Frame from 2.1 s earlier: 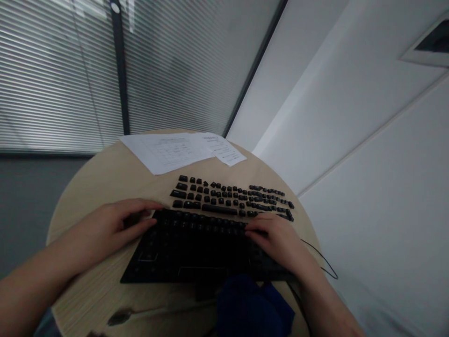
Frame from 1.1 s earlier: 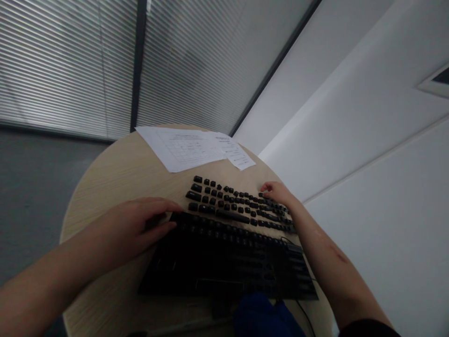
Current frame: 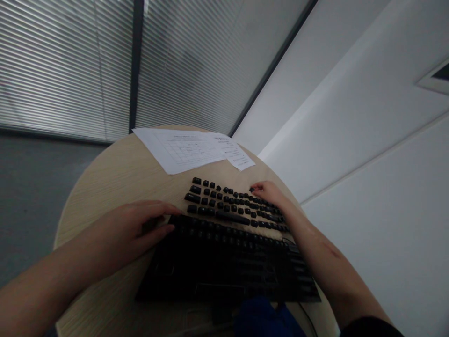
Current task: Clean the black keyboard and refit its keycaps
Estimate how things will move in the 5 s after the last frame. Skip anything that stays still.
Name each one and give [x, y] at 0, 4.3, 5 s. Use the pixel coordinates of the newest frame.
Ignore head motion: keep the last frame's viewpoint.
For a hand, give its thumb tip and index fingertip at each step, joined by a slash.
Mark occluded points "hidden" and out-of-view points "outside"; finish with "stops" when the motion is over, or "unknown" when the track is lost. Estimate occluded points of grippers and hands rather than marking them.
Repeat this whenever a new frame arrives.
black keycap: [251, 189] [264, 241] hidden
left hand: [171, 226]/[180, 217] [165, 222]/[168, 210] [172, 223]/[180, 215]
right hand: [254, 193]/[251, 190] [265, 241]/[262, 250] [273, 195]/[269, 192]

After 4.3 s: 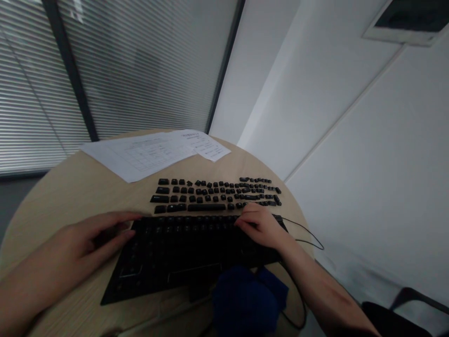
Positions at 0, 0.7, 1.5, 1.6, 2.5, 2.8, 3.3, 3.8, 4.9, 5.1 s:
black keycap: [243, 179] [244, 179] [246, 208] [247, 221] [245, 224] [245, 225] [244, 226] hidden hidden hidden
black keycap: [250, 179] [250, 179] [250, 179] [250, 179] [250, 179] [250, 179] [250, 179] [250, 179] [253, 204] [255, 210]
left hand: [129, 232]/[136, 220] [131, 231]/[146, 222] [131, 235]/[143, 223] stops
right hand: [236, 222]/[237, 230] [249, 178]/[246, 176] [250, 209]/[247, 206] [252, 225]/[248, 222] [248, 230]/[244, 229] [250, 229]/[246, 227] [258, 229]/[245, 231] [257, 178]/[251, 177] [253, 210]/[256, 213] [256, 214]/[255, 204]

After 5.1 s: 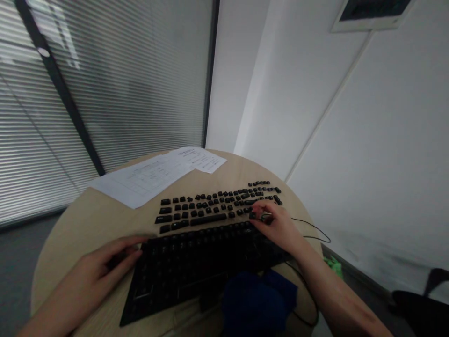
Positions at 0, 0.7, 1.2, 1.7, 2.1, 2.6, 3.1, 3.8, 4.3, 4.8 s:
black keycap: [253, 215] [248, 210] [259, 218] [255, 226] stops
left hand: [141, 252]/[148, 245] [140, 244]/[140, 236] [130, 238]/[133, 236] [136, 244]/[140, 242] [141, 246]/[144, 243] [141, 248]/[144, 243] [144, 246]/[146, 243] stops
right hand: [255, 219]/[252, 210] [254, 218]/[250, 217] [264, 220]/[261, 217] [258, 232]/[255, 230] [258, 232]/[255, 230] [257, 233]/[256, 232] [259, 231]/[257, 231] [261, 232]/[257, 233] [262, 231]/[256, 231] [259, 230]/[259, 237]

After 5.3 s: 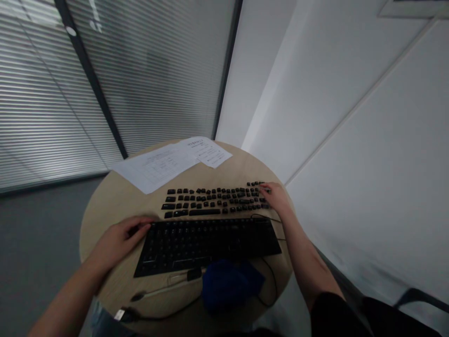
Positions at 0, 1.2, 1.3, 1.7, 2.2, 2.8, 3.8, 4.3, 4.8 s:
black keycap: [248, 183] [252, 222] [250, 223] [249, 224] [250, 224] hidden hidden hidden hidden
black keycap: [253, 183] [253, 183] [253, 183] [253, 183] [253, 183] [253, 183] [253, 183] [258, 196] [258, 225]
right hand: [261, 189]/[259, 186] [253, 228]/[249, 226] [252, 229]/[248, 227] [251, 230]/[248, 228] [252, 228]/[251, 232] [258, 194]/[255, 194] [255, 185]/[253, 183] [258, 196]/[255, 194] [261, 228]/[256, 226]

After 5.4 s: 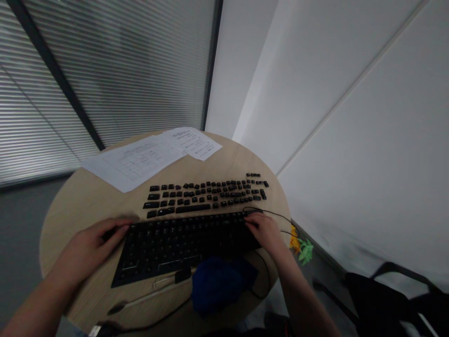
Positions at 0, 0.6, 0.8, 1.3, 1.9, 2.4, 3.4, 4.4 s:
black keycap: [248, 174] [248, 174] [248, 174] [248, 174] [248, 174] [248, 174] [248, 174] [253, 214]
right hand: [248, 224]/[243, 222] [250, 223]/[245, 220] [249, 223]/[244, 221] [250, 223]/[245, 221] [249, 224]/[243, 222] [252, 229]/[245, 221] [255, 174]/[252, 171] [255, 216]/[250, 214]

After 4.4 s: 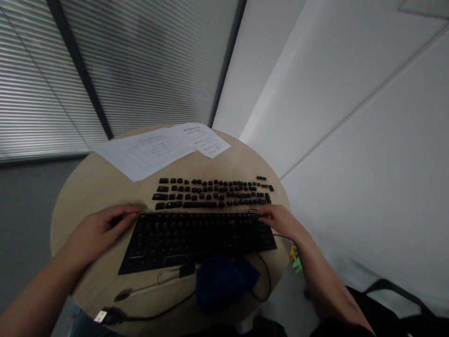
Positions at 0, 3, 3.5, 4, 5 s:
right hand: [260, 218]/[255, 215] [258, 224]/[251, 223] [258, 223]/[251, 223] [270, 214]/[262, 211] [257, 176]/[254, 174]

